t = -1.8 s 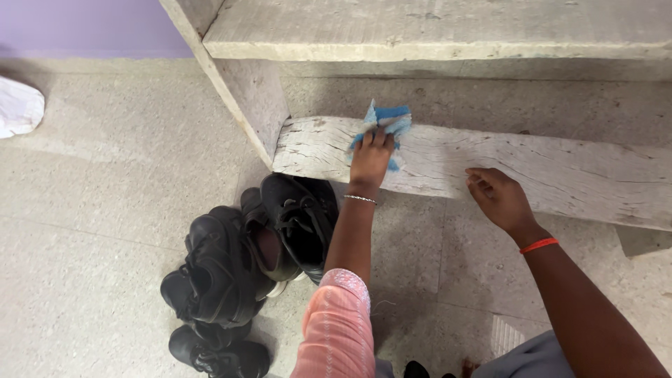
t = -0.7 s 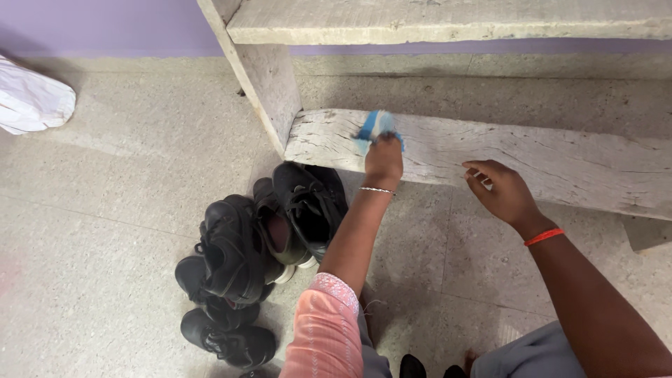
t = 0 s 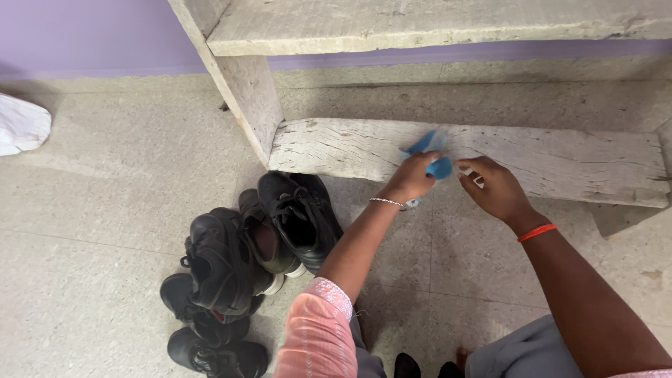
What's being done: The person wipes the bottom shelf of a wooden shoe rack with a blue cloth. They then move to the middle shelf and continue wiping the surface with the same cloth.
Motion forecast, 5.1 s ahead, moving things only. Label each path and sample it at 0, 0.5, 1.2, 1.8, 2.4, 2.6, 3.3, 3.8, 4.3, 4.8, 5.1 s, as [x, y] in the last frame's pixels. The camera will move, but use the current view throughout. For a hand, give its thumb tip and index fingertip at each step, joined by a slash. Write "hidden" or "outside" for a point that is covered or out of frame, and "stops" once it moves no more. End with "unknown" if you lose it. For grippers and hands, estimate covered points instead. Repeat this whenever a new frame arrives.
blue and white cloth: [430, 155] [450, 175] [366, 144] [456, 168] [427, 171] [426, 169] [477, 151] [457, 166] [527, 129] [481, 148] [490, 147]
left hand: [431, 177]/[438, 152] [448, 178]/[448, 143] [382, 165]/[382, 157] [442, 168]/[450, 152] [399, 178]/[406, 157] [396, 183]/[401, 161] [418, 173]/[420, 153] [426, 172]/[425, 152] [448, 173]/[446, 148] [452, 186]/[446, 155] [462, 191]/[457, 159]
right hand: [459, 180]/[456, 165] [464, 183]/[470, 164] [452, 180]/[453, 162] [458, 181]/[464, 156] [428, 211]/[409, 179] [432, 197]/[407, 184] [485, 175]/[480, 164] [490, 190]/[465, 173] [525, 169]/[528, 139] [482, 172]/[477, 154] [500, 164]/[491, 155]

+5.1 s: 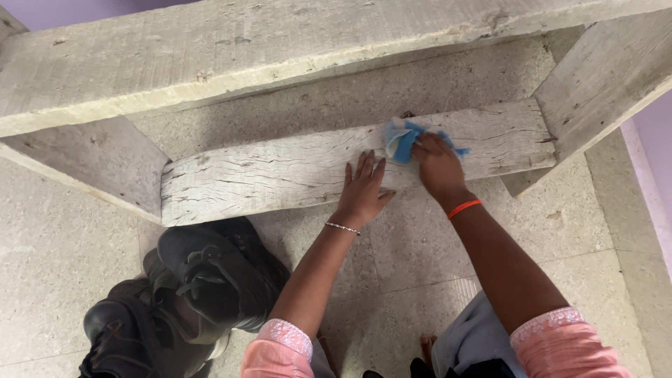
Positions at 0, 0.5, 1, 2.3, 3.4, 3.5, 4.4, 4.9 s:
blue and white cloth: [412, 141] [493, 137] [488, 144] [527, 122] [544, 102] [545, 110] [539, 132] [464, 157]
left hand: [392, 193]/[381, 159] [395, 194]/[387, 161] [397, 197]/[389, 161] [412, 202]/[419, 153] [410, 197]/[425, 154] [411, 196]/[426, 154] [402, 201]/[405, 158] [401, 210]/[403, 162]
right hand: [425, 158]/[415, 149] [501, 154]/[494, 147] [483, 167]/[482, 159] [519, 148]/[533, 123] [525, 127]/[534, 124] [518, 131]/[527, 127] [532, 164]/[525, 146] [472, 163]/[461, 146]

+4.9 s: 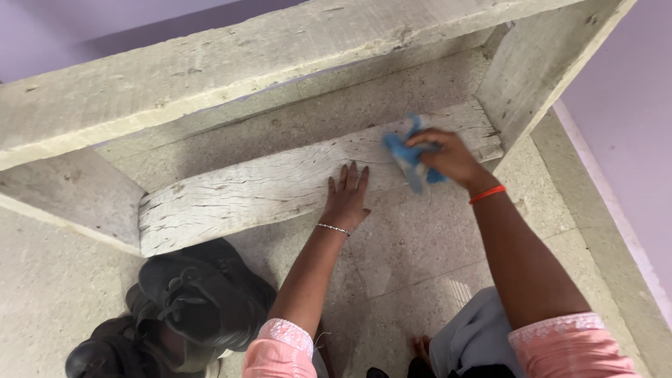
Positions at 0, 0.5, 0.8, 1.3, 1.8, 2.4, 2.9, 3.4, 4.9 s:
blue and white cloth: [412, 153] [405, 151] [393, 145] [398, 136] [390, 145] [422, 142] [413, 121] [408, 128] [294, 178]
left hand: [369, 212]/[365, 167] [356, 217]/[354, 172] [345, 220]/[338, 176] [327, 232]/[321, 188] [343, 223]/[338, 178] [349, 220]/[349, 176] [326, 230]/[318, 186] [313, 236]/[302, 192] [281, 254]/[248, 219]
right hand: [420, 158]/[407, 145] [429, 145]/[430, 124] [395, 173]/[398, 139] [400, 151]/[400, 138] [408, 146]/[410, 135] [424, 158]/[426, 140] [426, 127]/[431, 119] [404, 144]/[408, 127] [312, 185]/[306, 168]

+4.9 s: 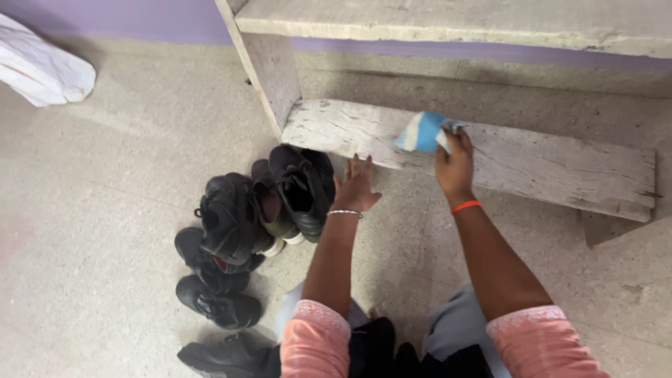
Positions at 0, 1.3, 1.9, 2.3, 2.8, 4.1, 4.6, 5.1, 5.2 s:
blue and white cloth: [428, 133] [455, 145] [441, 151] [429, 139] [370, 137] [385, 112] [379, 98] [320, 100] [337, 88]
left hand: [380, 195]/[369, 154] [412, 179]/[386, 143] [411, 173]/[378, 144] [407, 182]/[379, 147] [376, 192]/[354, 154] [373, 181]/[341, 151] [375, 162]/[336, 145] [384, 158]/[342, 141] [384, 159]/[344, 142]
right hand: [440, 146]/[443, 129] [467, 164]/[468, 142] [445, 161]/[448, 151] [431, 155]/[430, 135] [376, 147]/[371, 129] [378, 133]/[376, 119] [383, 110]/[393, 89] [332, 95]/[329, 78] [347, 88]/[348, 70]

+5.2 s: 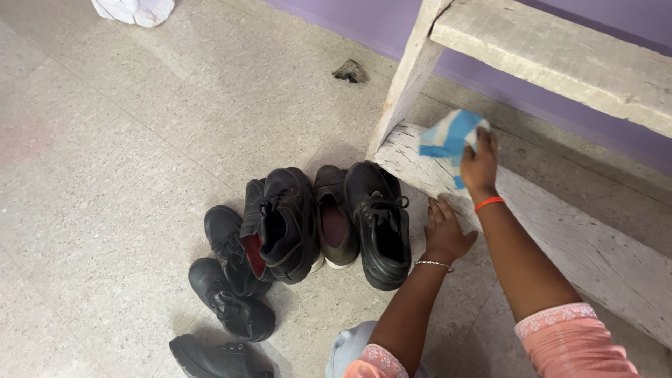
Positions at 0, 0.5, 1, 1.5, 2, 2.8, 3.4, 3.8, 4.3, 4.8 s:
blue and white cloth: [455, 140] [442, 136] [407, 166] [498, 197] [493, 215] [502, 219] [501, 209] [544, 222] [640, 282] [624, 278]
left hand: [478, 235]/[437, 197] [475, 235]/[441, 198] [485, 238]/[457, 204] [479, 251]/[452, 209] [475, 258]/[462, 211] [478, 264]/[470, 214] [472, 261]/[460, 211] [488, 264]/[478, 215] [581, 320]/[592, 271] [569, 324]/[592, 284]
right hand: [468, 145]/[477, 127] [433, 148]/[435, 132] [421, 190]/[408, 184] [519, 204]/[521, 193] [489, 232]/[481, 211] [505, 241]/[490, 223] [505, 233]/[493, 213] [543, 245]/[535, 228] [657, 312]/[653, 287] [632, 302]/[623, 281]

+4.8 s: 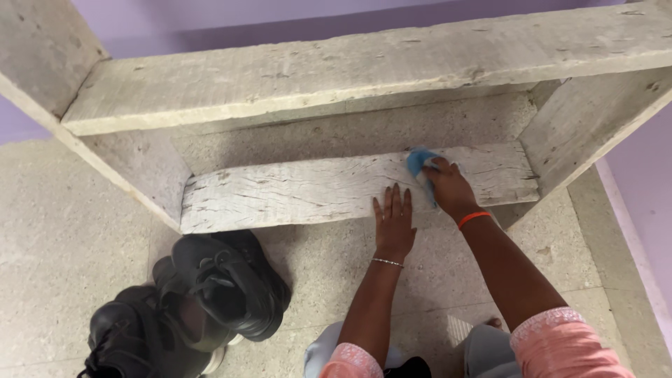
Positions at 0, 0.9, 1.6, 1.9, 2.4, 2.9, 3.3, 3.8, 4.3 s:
blue and white cloth: [423, 168] [453, 162] [388, 189] [346, 209] [341, 195] [339, 182] [278, 206] [243, 207] [240, 178]
left hand: [415, 229]/[406, 190] [410, 231]/[394, 191] [358, 236]/[328, 199] [346, 241]/[314, 206] [344, 243]/[309, 211] [330, 241]/[288, 213] [308, 233]/[259, 216] [293, 226]/[252, 213] [292, 229]/[253, 210]
right hand: [438, 181]/[425, 170] [448, 191]/[434, 179] [393, 198]/[398, 171] [366, 214]/[351, 199] [356, 213]/[341, 197] [354, 213]/[341, 186] [303, 219]/[284, 198] [268, 221]/[244, 202] [256, 198]/[238, 181]

